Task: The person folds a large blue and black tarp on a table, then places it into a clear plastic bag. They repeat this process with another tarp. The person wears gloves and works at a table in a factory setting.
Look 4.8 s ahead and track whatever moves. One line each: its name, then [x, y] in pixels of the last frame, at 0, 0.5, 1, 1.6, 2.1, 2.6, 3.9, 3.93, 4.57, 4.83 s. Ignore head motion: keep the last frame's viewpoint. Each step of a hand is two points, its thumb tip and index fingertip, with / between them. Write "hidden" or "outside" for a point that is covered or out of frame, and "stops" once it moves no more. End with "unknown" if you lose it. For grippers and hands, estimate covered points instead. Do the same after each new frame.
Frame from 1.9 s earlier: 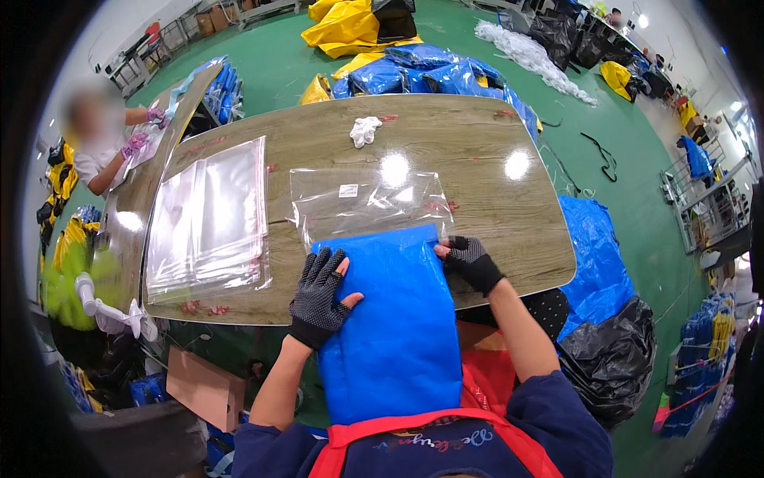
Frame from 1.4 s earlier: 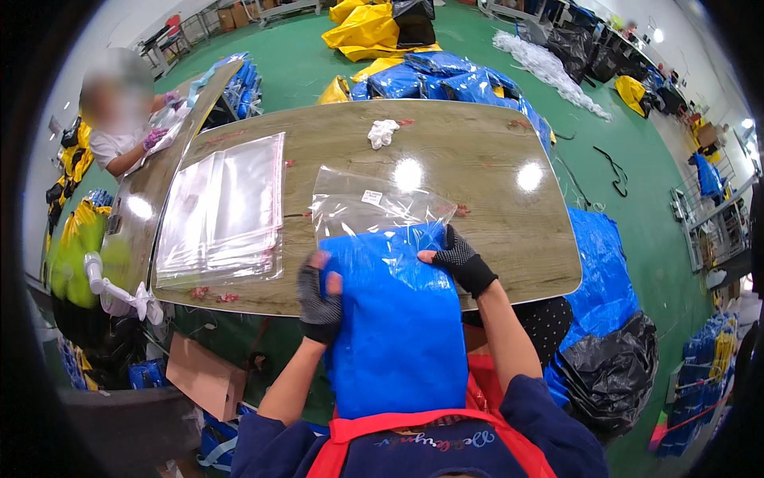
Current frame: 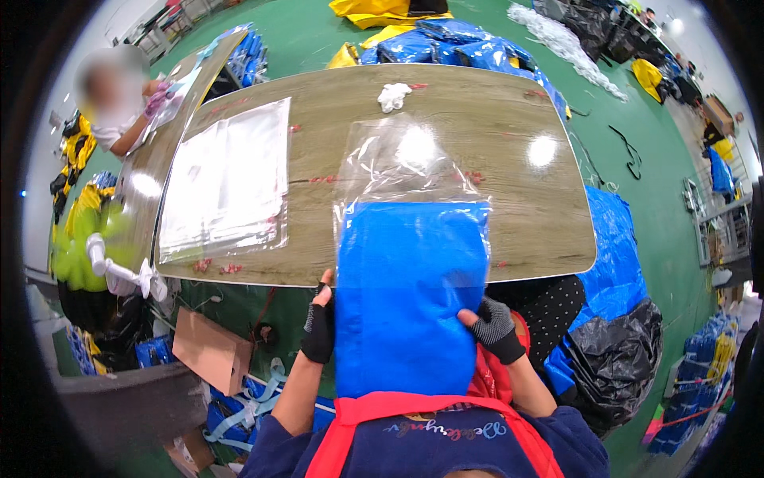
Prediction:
folded blue and black tarp: [409, 299] [387, 299] [409, 305] [425, 299] [411, 298] [431, 301] [496, 239] [492, 238] [525, 172] [473, 214]
clear plastic bag: [412, 203] [387, 227] [428, 224] [431, 230] [415, 233] [439, 259] [455, 192] [446, 193] [524, 135] [466, 173]
left hand: [335, 291]/[349, 275] [330, 277]/[336, 259] [324, 291]/[338, 253] [392, 345]/[379, 310] [364, 249]/[358, 229] [380, 304]/[372, 272] [428, 336]/[423, 317] [428, 330]/[424, 308] [524, 291]/[528, 239] [422, 271]/[411, 233]
right hand: [461, 311]/[464, 292] [439, 340]/[435, 309] [446, 344]/[448, 329] [471, 326]/[486, 312] [467, 301]/[462, 279] [484, 294]/[473, 274] [542, 288]/[567, 264] [542, 294]/[567, 269] [575, 265]/[584, 247] [548, 336]/[533, 287]

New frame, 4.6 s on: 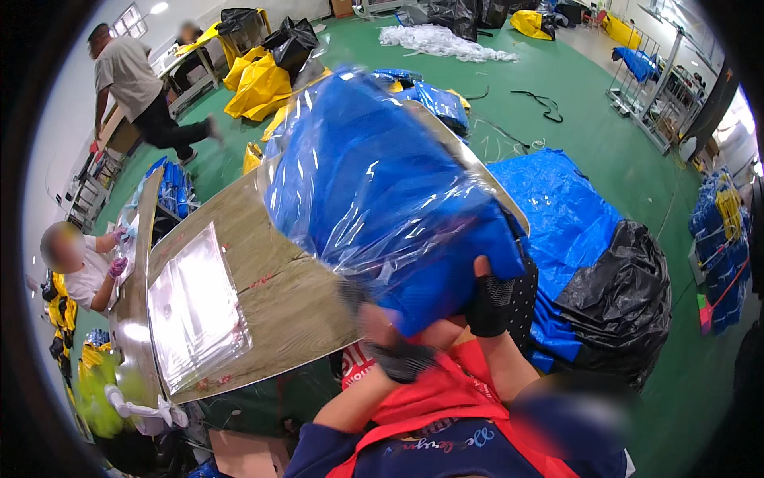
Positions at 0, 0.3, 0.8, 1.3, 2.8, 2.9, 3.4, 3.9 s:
folded blue and black tarp: [388, 203] [369, 260] [395, 331] [377, 322] [380, 298] [369, 290] [364, 203] [385, 194]
clear plastic bag: [370, 173] [346, 231] [387, 304] [370, 305] [358, 290] [339, 286] [345, 196] [350, 190]
left hand: [445, 302]/[413, 260] [351, 326]/[335, 297] [378, 412]/[365, 383] [358, 394]/[350, 372] [421, 397]/[419, 385] [416, 381]/[408, 356] [468, 296]/[418, 245] [413, 331]/[386, 292]
right hand: [474, 256]/[487, 232] [490, 330]/[460, 292] [459, 366]/[466, 359] [452, 330]/[453, 333] [452, 293]/[458, 259] [454, 299]/[460, 246] [499, 263]/[525, 222] [505, 223]/[525, 189]

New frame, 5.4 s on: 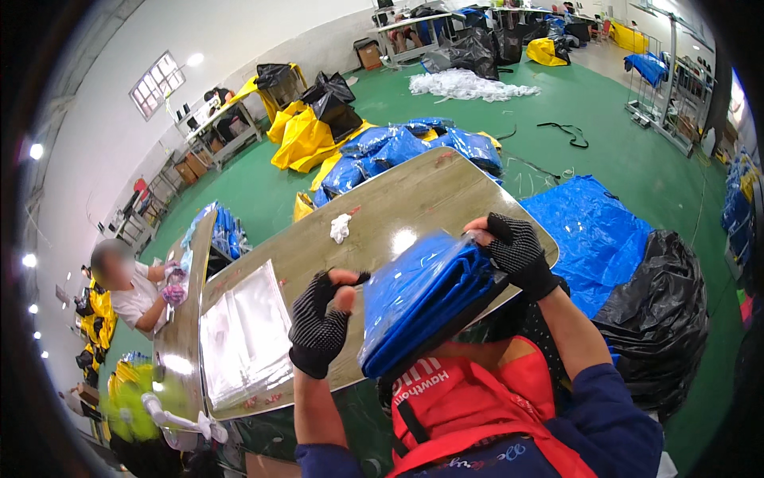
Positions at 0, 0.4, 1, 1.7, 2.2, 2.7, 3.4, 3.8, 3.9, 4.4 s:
folded blue and black tarp: [427, 301] [415, 286] [398, 318] [437, 346] [432, 342] [412, 322] [394, 323] [396, 308] stops
clear plastic bag: [424, 293] [413, 280] [397, 309] [434, 338] [430, 335] [410, 316] [394, 318] [396, 305] stops
left hand: [359, 296]/[353, 271] [372, 340]/[364, 333] [310, 213]/[313, 216] [387, 280]/[364, 273] [363, 270]/[367, 274] [357, 258]/[366, 257] [310, 274]/[325, 269] [300, 267]/[312, 263] [301, 276]/[311, 268] [317, 264]/[323, 266]
right hand: [477, 235]/[470, 231] [463, 252]/[460, 247] [456, 174]/[456, 183] [427, 263]/[435, 258] [378, 266]/[384, 263] [359, 252]/[360, 249] [445, 198]/[445, 205] [453, 205]/[439, 212] [466, 212]/[451, 219] [475, 220]/[459, 228]

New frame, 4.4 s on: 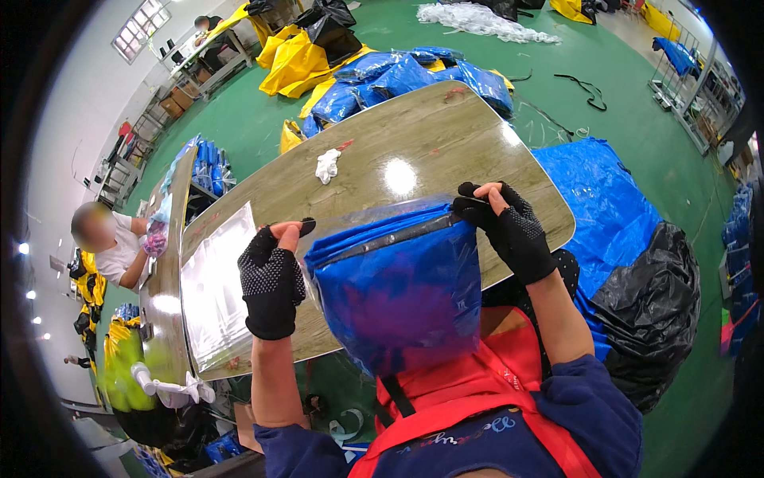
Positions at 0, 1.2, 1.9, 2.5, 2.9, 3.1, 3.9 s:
folded blue and black tarp: [398, 287] [411, 305] [374, 70] hidden hidden hidden hidden
clear plastic bag: [398, 284] [411, 301] [374, 70] hidden hidden hidden hidden
large blue and black tarp with straps: [621, 233] [621, 233] [609, 251] [639, 215] [566, 198] [464, 248] [417, 252]
left hand: [296, 229]/[304, 230] [400, 261]/[356, 248] [312, 123]/[313, 120] [425, 232]/[422, 220] [302, 148]/[355, 157] [271, 169]/[294, 172] [310, 259]/[293, 233]
right hand: [500, 187]/[478, 193] [518, 246]/[513, 241] [561, 236]/[565, 235] [601, 169]/[604, 170] [472, 373]/[448, 364] [423, 414]/[408, 408] [539, 138]/[550, 137]

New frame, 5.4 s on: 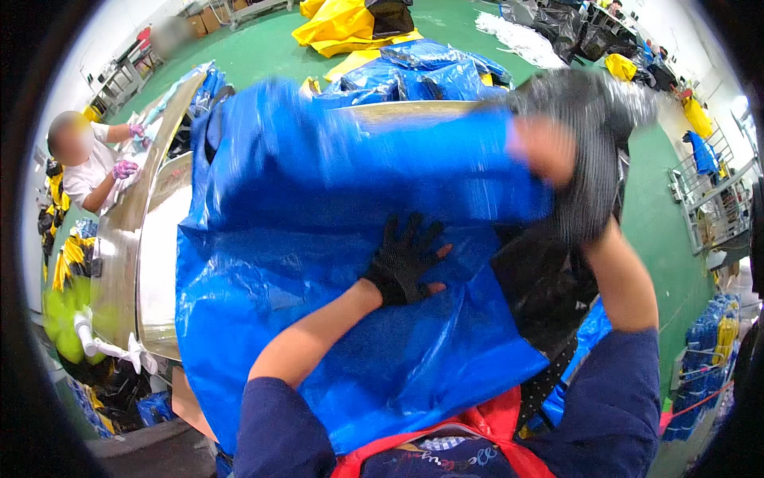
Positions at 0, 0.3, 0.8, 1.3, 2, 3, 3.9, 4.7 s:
large blue and black tarp with straps: [400, 239] [416, 281] [430, 296] [403, 296] [397, 303] [461, 316] [473, 328] [417, 320]
left hand: [446, 284]/[453, 241] [406, 290]/[409, 255] [420, 338]/[419, 313] [185, 287]/[187, 279] [203, 266]/[195, 262] [483, 311]/[484, 268] [528, 326]/[551, 300] [175, 356]/[169, 339]
right hand: [492, 180]/[486, 154] [519, 339]/[504, 311] [448, 380]/[432, 362] [468, 370]/[452, 357] [419, 284]/[424, 240] [541, 231]/[566, 211] [555, 380]/[553, 370] [537, 266]/[538, 250]

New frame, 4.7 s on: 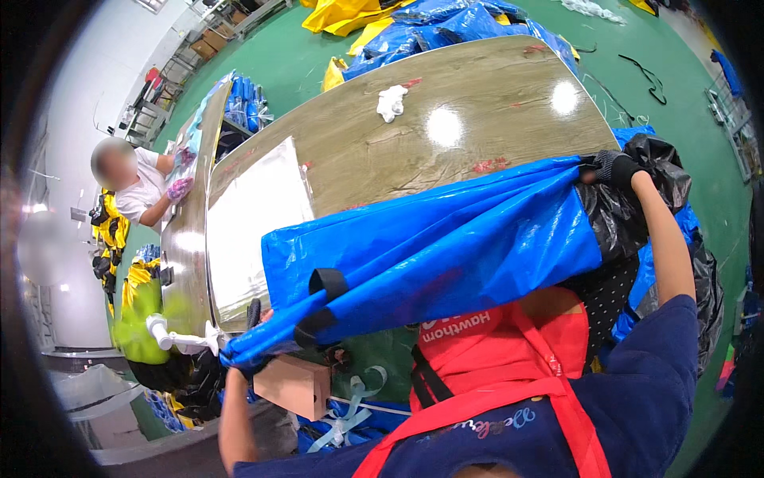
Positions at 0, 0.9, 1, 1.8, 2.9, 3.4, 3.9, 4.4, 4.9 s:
large blue and black tarp with straps: [477, 245] [499, 237] [498, 238] [508, 242] [494, 234] [492, 240] [439, 232] [426, 247] [433, 249]
left hand: [251, 328]/[245, 314] [481, 203]/[451, 182] [475, 209]/[444, 192] [539, 253]/[537, 206] [576, 242]/[571, 195] [537, 253]/[529, 198] [554, 238]/[544, 197] [427, 259]/[421, 235] [449, 276]/[431, 218]
right hand: [586, 180]/[585, 166] [569, 193]/[586, 175] [567, 193]/[583, 177] [656, 222]/[658, 198] [644, 193]/[643, 180] [637, 259]/[649, 243] [518, 265]/[507, 244] [527, 272]/[505, 256] [521, 284]/[500, 256]

